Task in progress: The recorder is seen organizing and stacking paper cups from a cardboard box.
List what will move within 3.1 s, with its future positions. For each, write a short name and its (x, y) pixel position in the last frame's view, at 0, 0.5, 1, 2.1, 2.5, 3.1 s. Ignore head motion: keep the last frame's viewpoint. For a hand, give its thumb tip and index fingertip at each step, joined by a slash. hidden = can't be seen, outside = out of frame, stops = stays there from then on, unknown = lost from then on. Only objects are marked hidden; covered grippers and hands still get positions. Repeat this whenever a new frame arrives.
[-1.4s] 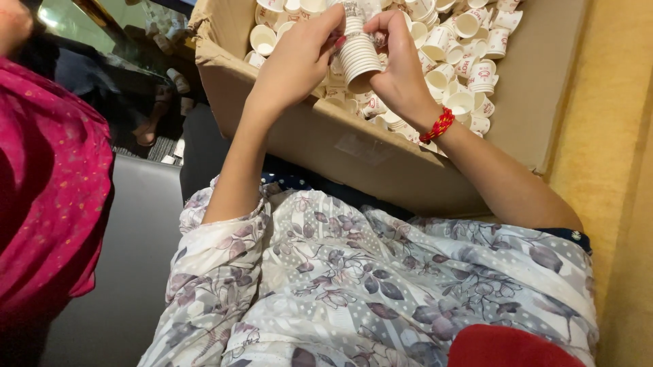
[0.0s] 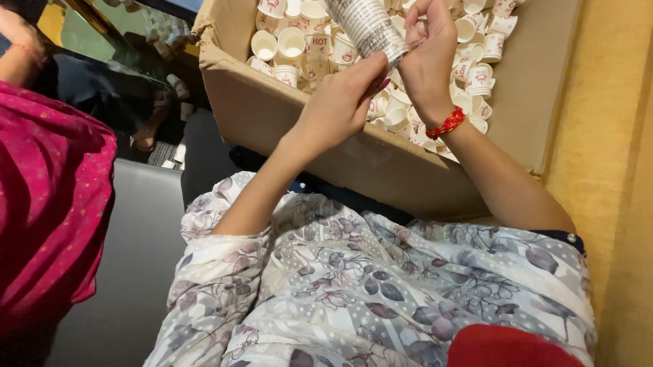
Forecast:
stack of paper cups in a clear plastic sleeve: (367, 26) (372, 39) (363, 37) (358, 67) (364, 61) hidden
left hand: (372, 85)/(378, 63) (375, 79)/outside (366, 63)/(352, 11) (365, 92)/(353, 49) (364, 92)/(356, 50) (350, 74)/(348, 41)
right hand: (388, 32)/(411, 25) (397, 1)/(395, 8) (401, 2)/outside (364, 36)/(362, 50) (356, 64)/(369, 48) (343, 75)/(349, 73)

